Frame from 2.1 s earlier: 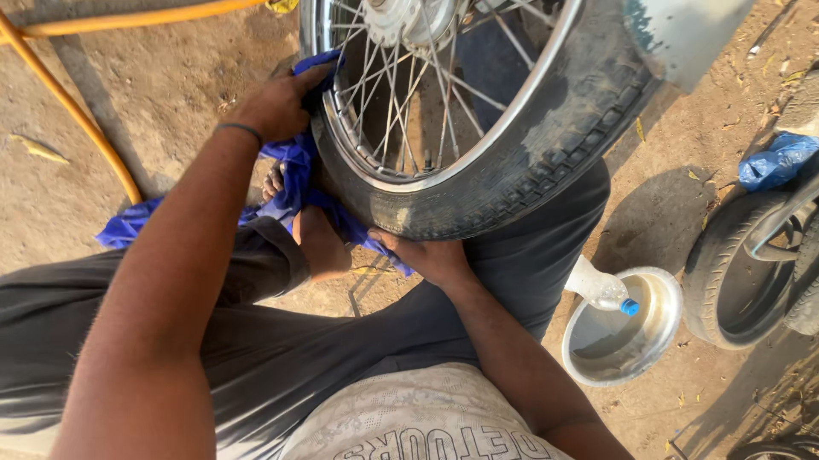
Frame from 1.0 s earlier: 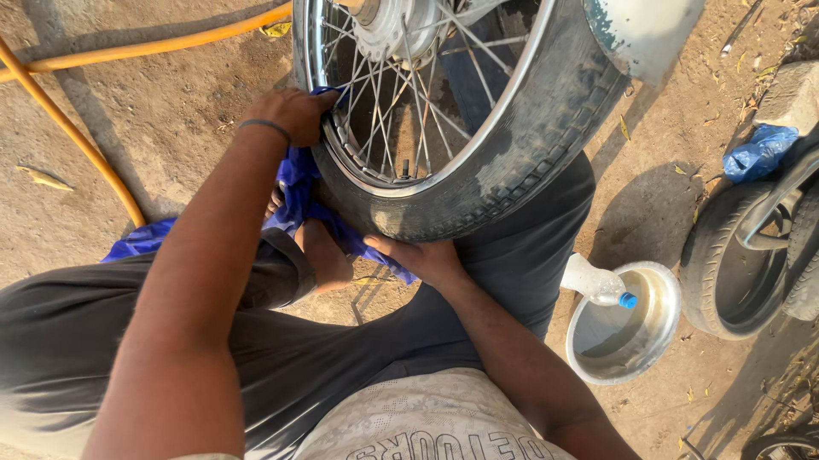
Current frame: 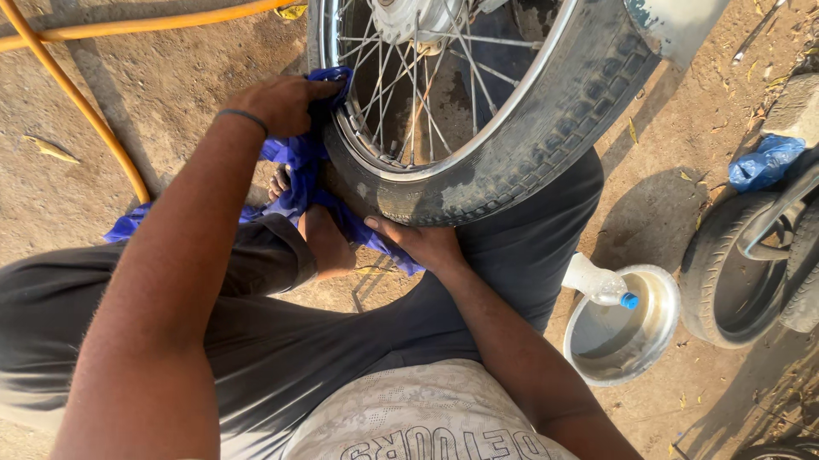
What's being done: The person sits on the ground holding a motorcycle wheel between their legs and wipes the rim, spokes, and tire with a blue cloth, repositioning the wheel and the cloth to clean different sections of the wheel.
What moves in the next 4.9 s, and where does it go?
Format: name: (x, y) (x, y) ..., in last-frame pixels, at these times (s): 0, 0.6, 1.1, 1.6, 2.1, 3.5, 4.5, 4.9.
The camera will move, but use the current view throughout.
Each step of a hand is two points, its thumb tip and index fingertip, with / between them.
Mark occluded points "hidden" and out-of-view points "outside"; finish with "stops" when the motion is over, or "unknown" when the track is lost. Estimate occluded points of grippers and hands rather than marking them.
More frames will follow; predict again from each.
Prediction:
blue cloth: (299, 166) (305, 167) (303, 171) (299, 167) (301, 170) (248, 84) (298, 153) (251, 74)
left hand: (298, 118)/(342, 83) (323, 99)/(357, 69) (321, 104)/(353, 84) (304, 112)/(345, 82) (313, 109)/(346, 81) (312, 48)/(322, 10) (310, 190)/(290, 179) (153, 32)/(147, 10)

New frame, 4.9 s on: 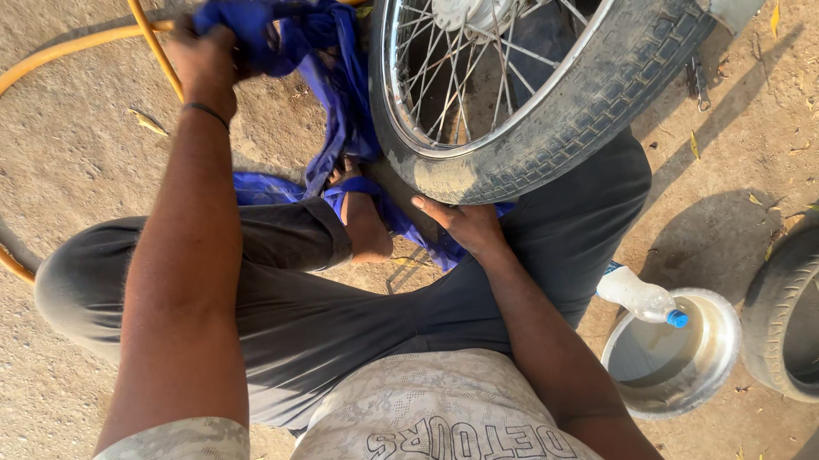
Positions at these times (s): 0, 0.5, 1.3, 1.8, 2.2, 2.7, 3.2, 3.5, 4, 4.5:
blue cloth: (320, 70) (324, 55) (330, 75) (296, 64) (308, 101) (291, 77) (332, 91) (344, 70) (308, 59) (317, 61)
spoked motorcycle wheel: (522, 66) (518, 75) (518, 25) outside (514, 5) outside (542, 16) (532, 31) (529, 66) (524, 85)
left hand: (245, 30)/(242, 13) (382, 80)/(387, 46) (342, 195)/(325, 183) (380, 178)/(377, 170) unknown
right hand: (418, 205)/(426, 183) (417, 217)/(427, 191) (424, 208)/(430, 182) (377, 218)/(393, 160) (379, 161)/(380, 139) (413, 50)/(410, 30) (457, 206)/(477, 174) (497, 196)/(523, 169) (525, 225)/(535, 177) (518, 241)/(540, 192)

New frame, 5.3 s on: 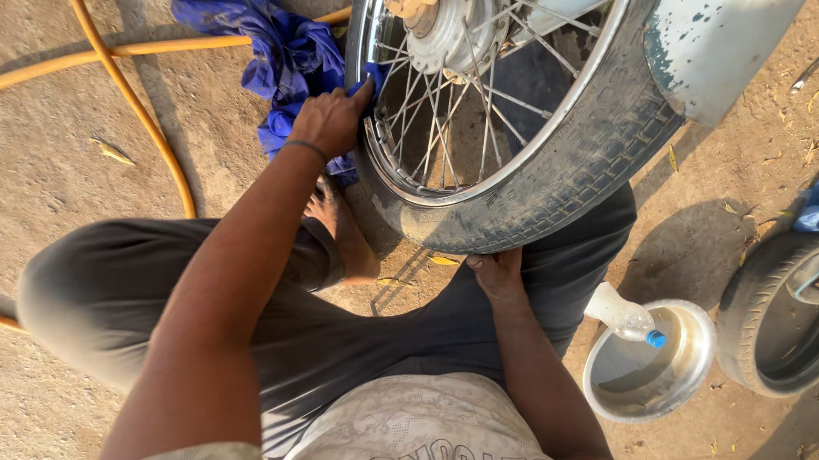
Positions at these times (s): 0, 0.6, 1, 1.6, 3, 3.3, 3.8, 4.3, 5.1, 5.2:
blue cloth: (289, 66) (300, 85) (300, 79) (299, 79) (312, 91) (311, 93) (314, 90) (301, 99) (188, 47) (195, 43)
spoked motorcycle wheel: (499, 100) (503, 111) (500, 106) (504, 96) (504, 96) (504, 96) (504, 96) (513, 59) (498, 40) (497, 38)
left hand: (346, 117)/(374, 75) (349, 152)/(372, 108) (371, 146)/(371, 110) (367, 108)/(371, 85) (334, 141)/(340, 132) (353, 129)/(358, 121) (326, 125)/(324, 125) (273, 90)/(243, 62) outside outside
right hand: (474, 259)/(499, 207) (491, 265)/(504, 218) (512, 168)/(485, 145) (425, 85)/(423, 85) (408, 123)/(418, 108) (411, 129)/(422, 112) (404, 133)/(414, 111) (480, 154)/(491, 143) (458, 124)/(464, 122) (457, 123)/(463, 121)

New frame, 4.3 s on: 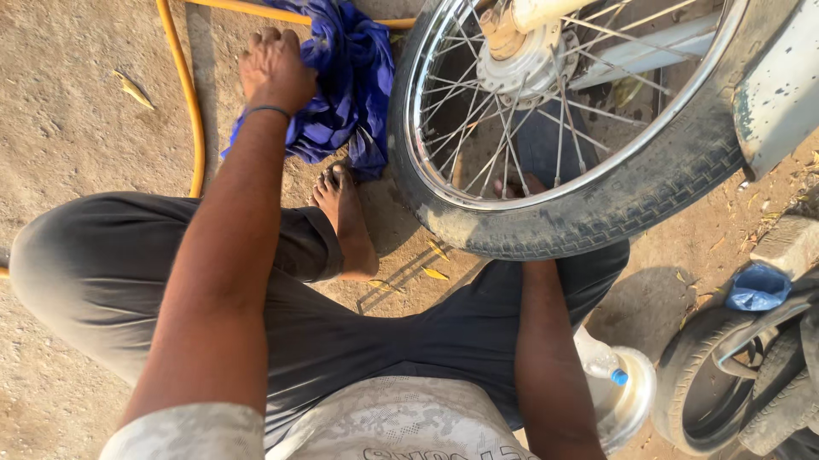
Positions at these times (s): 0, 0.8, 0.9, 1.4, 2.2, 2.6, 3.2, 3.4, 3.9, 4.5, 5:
blue cloth: (339, 89) (274, 7) (282, 6) (340, 106) (339, 114) (346, 123) (354, 120) (357, 120) (331, 103) (351, 107) (360, 109)
spoked motorcycle wheel: (557, 102) (554, 82) (552, 80) (543, 108) (571, 110) (577, 131) (577, 117) (595, 127) (576, 136) (580, 130) (577, 125)
left hand: (315, 73)/(293, 39) outside outside (310, 31)/(327, 48) (307, 76)/(304, 42) (342, 79)/(321, 71) (327, 82)/(324, 81) (337, 72)/(344, 71) (391, 99)/(398, 79) (369, 56)/(374, 66) (390, 55)/(385, 33)
right hand: (494, 181)/(503, 174) (481, 149)/(485, 149) (480, 148)/(484, 148) (477, 156)/(480, 158) (478, 165)/(480, 166) (480, 173)/(483, 175) (456, 224)/(464, 199) (455, 248)/(465, 215) (444, 266)/(457, 226) (447, 270)/(454, 222) (447, 263)/(453, 221)

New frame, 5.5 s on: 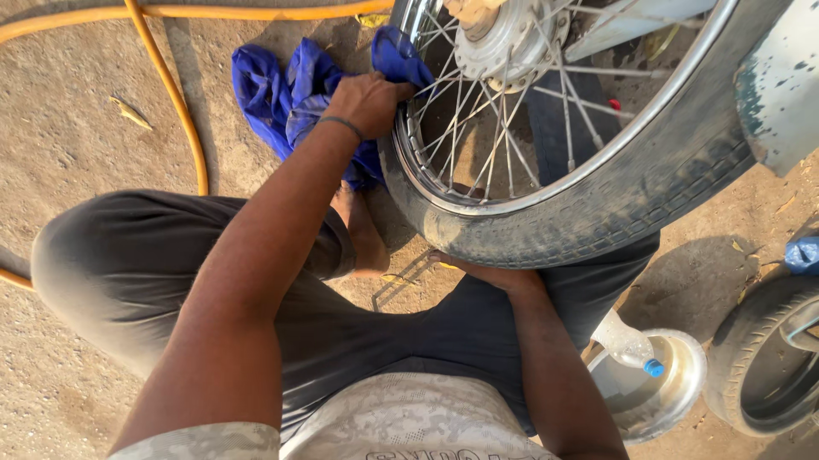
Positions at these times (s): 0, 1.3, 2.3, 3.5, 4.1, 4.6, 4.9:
blue cloth: (311, 100) (315, 109) (323, 99) (320, 102) (319, 100) (326, 97) (326, 89)
left hand: (379, 107)/(411, 90) (390, 115)/(414, 105) (378, 134)/(412, 111) (401, 113)/(421, 102) (393, 113)/(408, 111) (384, 129)/(415, 104) (382, 126)/(417, 91)
right hand: (499, 211)/(454, 210) (512, 200)/(459, 198) (486, 201)/(453, 189) (506, 207)/(460, 200) (457, 214)/(442, 202) (425, 233)/(437, 201) (429, 247)/(438, 217)

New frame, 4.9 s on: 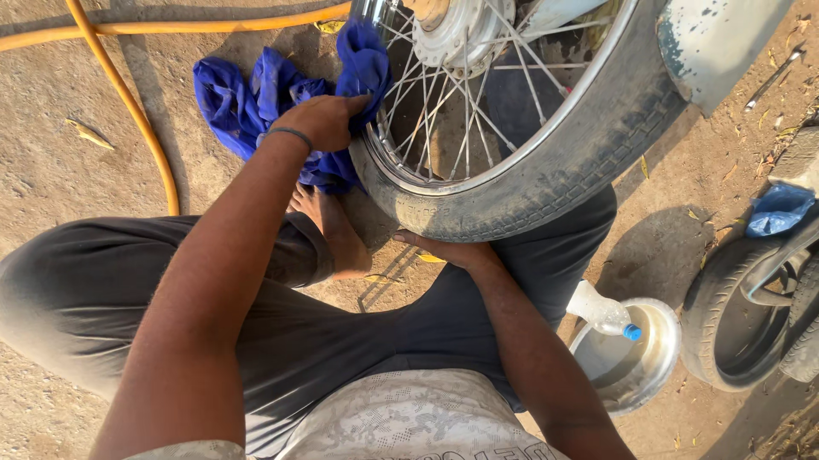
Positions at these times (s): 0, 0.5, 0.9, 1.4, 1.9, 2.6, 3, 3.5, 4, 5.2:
spoked motorcycle wheel: (502, 92) (505, 111) (503, 112) (501, 111) (503, 99) (501, 108) stops
left hand: (343, 129)/(373, 94) (342, 126)/(371, 100) (334, 151)/(358, 130) (351, 127)/(370, 109) (352, 130)/(373, 109) (332, 146)/(351, 129) (351, 131)/(364, 122) (339, 144)/(351, 131) (341, 145)/(346, 133) (351, 127)/(355, 126)
right hand: (400, 240)/(406, 212) (447, 204)/(414, 206) (461, 189)/(413, 192) (459, 190)/(416, 189) (451, 189)/(413, 182) (440, 186)/(407, 177) (398, 241)/(407, 206) (458, 207)/(411, 213) (455, 195)/(412, 200) (390, 239)/(406, 206)

